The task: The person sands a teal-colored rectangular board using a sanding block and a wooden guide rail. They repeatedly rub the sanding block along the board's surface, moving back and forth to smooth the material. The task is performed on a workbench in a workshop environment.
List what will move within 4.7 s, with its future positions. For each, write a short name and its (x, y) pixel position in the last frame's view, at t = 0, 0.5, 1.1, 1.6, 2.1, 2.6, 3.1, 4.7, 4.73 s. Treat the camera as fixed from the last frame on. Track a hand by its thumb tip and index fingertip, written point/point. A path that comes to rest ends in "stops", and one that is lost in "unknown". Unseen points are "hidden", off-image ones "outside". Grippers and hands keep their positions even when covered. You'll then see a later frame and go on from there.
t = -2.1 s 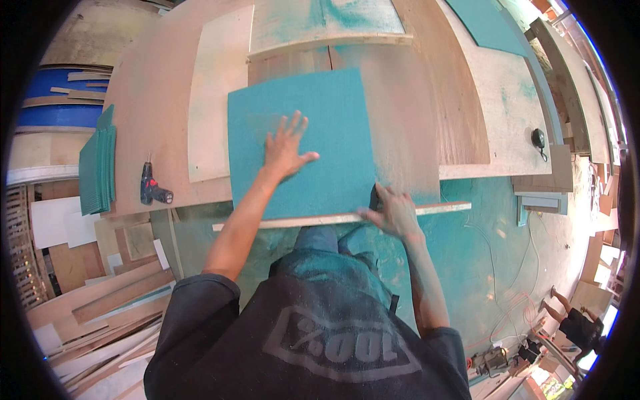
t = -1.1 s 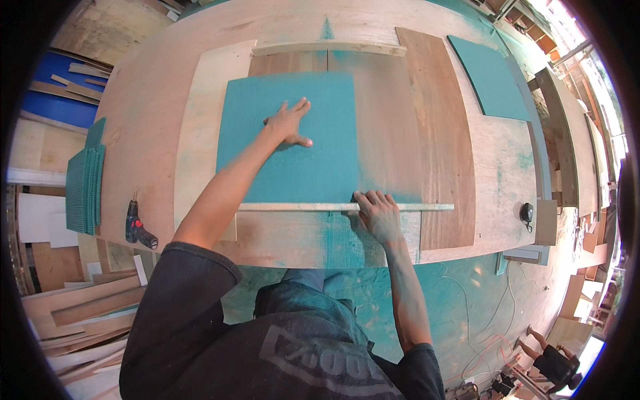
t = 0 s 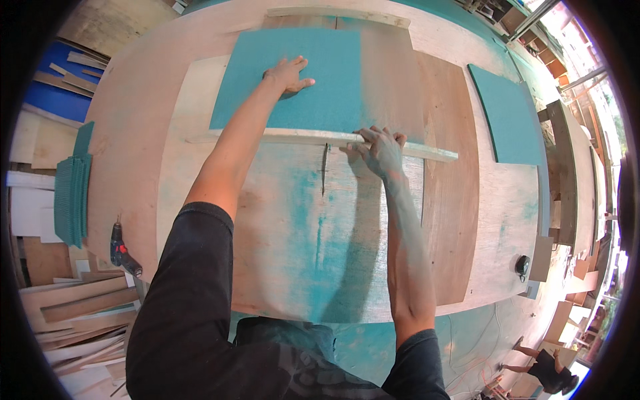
teal rectangular board: (291, 77) (276, 189) (273, 261) (273, 258) (278, 257) (277, 258) (278, 259) (282, 151) (284, 146)
wooden sliding sled with guide rails: (379, 77) (379, 191) (368, 278) (368, 274) (368, 274) (368, 274) (368, 274) (378, 153) (379, 148)
left hand: (313, 82)/(304, 60) (300, 197)/(291, 162) (300, 265)/(289, 232) (227, 248)/(198, 231) (229, 248)/(198, 230) (231, 252)/(197, 233) (230, 256)/(199, 237) (296, 172)/(304, 119) (297, 167)/(305, 114)
right hand: (350, 145)/(358, 137) (343, 277)/(348, 264) (334, 336)/(342, 324) (340, 309)/(348, 298) (341, 313)/(351, 299) (340, 313)/(351, 302) (342, 315)/(349, 306) (341, 238)/(353, 213) (342, 232)/(354, 207)

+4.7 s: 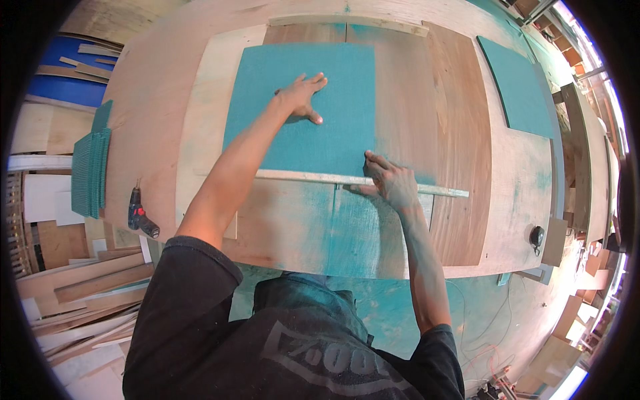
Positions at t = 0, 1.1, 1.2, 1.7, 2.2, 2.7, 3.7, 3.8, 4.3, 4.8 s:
teal rectangular board: (303, 105) (309, 72) (302, 98) (295, 195) (294, 204) (296, 203) (298, 206) (298, 209) (299, 208) (298, 187)
wooden sliding sled with guide rails: (391, 100) (397, 67) (396, 91) (395, 208) (392, 222) (386, 218) (386, 218) (386, 218) (393, 219) (395, 186)
left hand: (315, 125)/(322, 78) (324, 94)/(325, 57) (321, 119)/(323, 78) (315, 215)/(318, 167) (297, 208)/(284, 175) (254, 196)/(222, 185) (256, 203)/(223, 190) (256, 204)/(224, 191) (314, 232)/(308, 184) (312, 212)/(313, 150)
right hand: (358, 185)/(370, 162) (359, 150)/(374, 128) (357, 181)/(372, 156) (349, 280)/(362, 254) (354, 269)/(369, 254) (357, 256)/(367, 242) (359, 262)/(369, 252) (359, 264)/(369, 254) (350, 295)/(362, 260) (351, 275)/(361, 241)

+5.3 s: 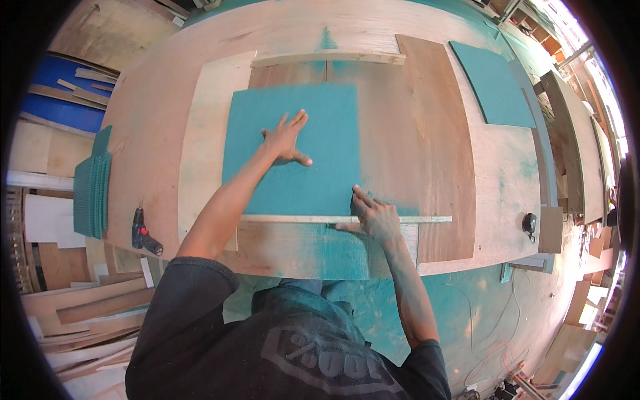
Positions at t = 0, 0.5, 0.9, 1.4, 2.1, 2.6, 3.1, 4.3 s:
teal rectangular board: (292, 148) (292, 100) (296, 63) (294, 95) (291, 217) (292, 225) stops
wooden sliding sled with guide rails: (377, 136) (370, 88) (367, 55) (371, 84) (381, 212) (381, 219) stops
left hand: (306, 168)/(303, 115) (306, 115)/(303, 73) (313, 75)/(301, 50) (314, 109)/(302, 81) unknown
right hand: (339, 228)/(359, 199) (336, 167)/(357, 146) (342, 108)/(354, 95) (343, 159)/(360, 136) (342, 298)/(360, 269) (358, 275)/(372, 266) (355, 271)/(366, 257) (360, 276)/(367, 270)

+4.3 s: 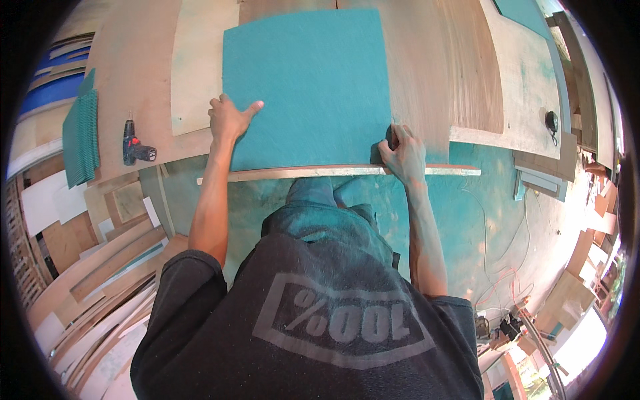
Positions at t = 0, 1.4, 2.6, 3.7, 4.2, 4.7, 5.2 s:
teal rectangular board: (307, 87) (302, 26) outside (306, 71) (310, 79) stops
wooden sliding sled with guide rails: (403, 75) (396, 11) outside (409, 55) (409, 71) stops
left hand: (261, 106)/(222, 101) (318, 33)/(313, 2) outside (326, 76)/(314, 48) (318, 85)/(308, 57) (252, 85)/(227, 76) (252, 87)/(222, 84)
right hand: (385, 141)/(392, 136) (377, 104)/(370, 55) outside (383, 156)/(378, 123) (376, 166)/(373, 133) (369, 161)/(366, 128) (374, 164)/(376, 128)

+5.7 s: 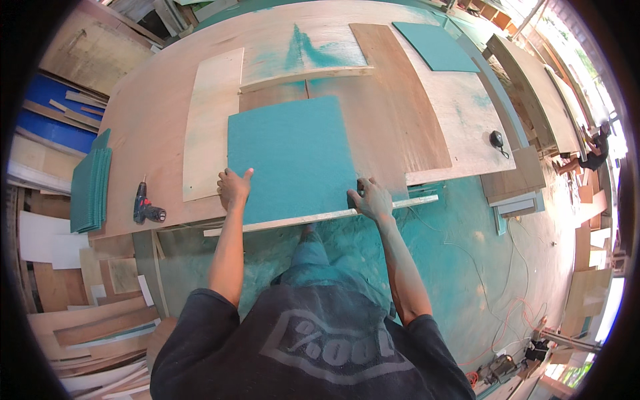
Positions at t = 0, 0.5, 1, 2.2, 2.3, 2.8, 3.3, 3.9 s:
teal rectangular board: (291, 159) (291, 158) (292, 161) (292, 161) (292, 160) (291, 159) (285, 115) (283, 64)
wooden sliding sled with guide rails: (365, 136) (365, 136) (365, 136) (364, 135) (365, 135) (363, 132) (350, 92) (338, 47)
left hand: (248, 171)/(227, 174) (249, 169)/(229, 173) (251, 171)/(228, 175) (289, 121)/(277, 106) (290, 122)/(277, 107) (297, 143)/(294, 118) (290, 103)/(288, 83) (289, 57)/(285, 47)
right hand: (349, 190)/(359, 184) (351, 185)/(359, 182) (353, 189)/(362, 186) (352, 227)/(356, 200) (353, 229)/(357, 202) (352, 224)/(354, 199) (338, 166)/(343, 146) (323, 94)/(332, 85)

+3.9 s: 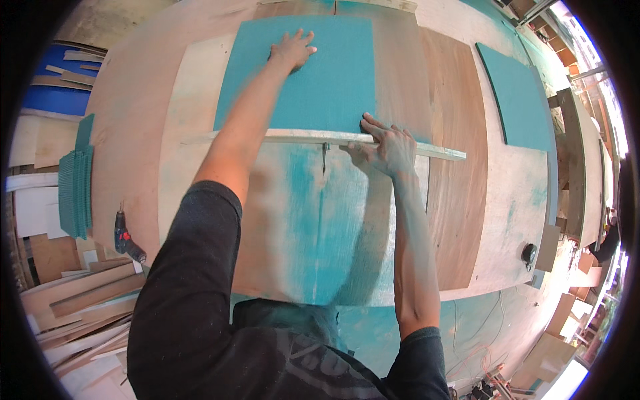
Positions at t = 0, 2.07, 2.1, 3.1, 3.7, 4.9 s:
teal rectangular board: (299, 69) (286, 248) (286, 248) (289, 247) stops
wooden sliding sled with guide rails: (391, 66) (388, 236) (389, 235) (389, 226) stops
left hand: (313, 52)/(310, 33) (292, 256)/(282, 227) (288, 252)/(274, 224) (243, 236)/(210, 225) (243, 238)/(209, 224) (234, 234)/(210, 218)
right hand: (348, 147)/(365, 125) (335, 324)/(352, 304) (337, 322)/(353, 303) (350, 298)/(364, 290) stops

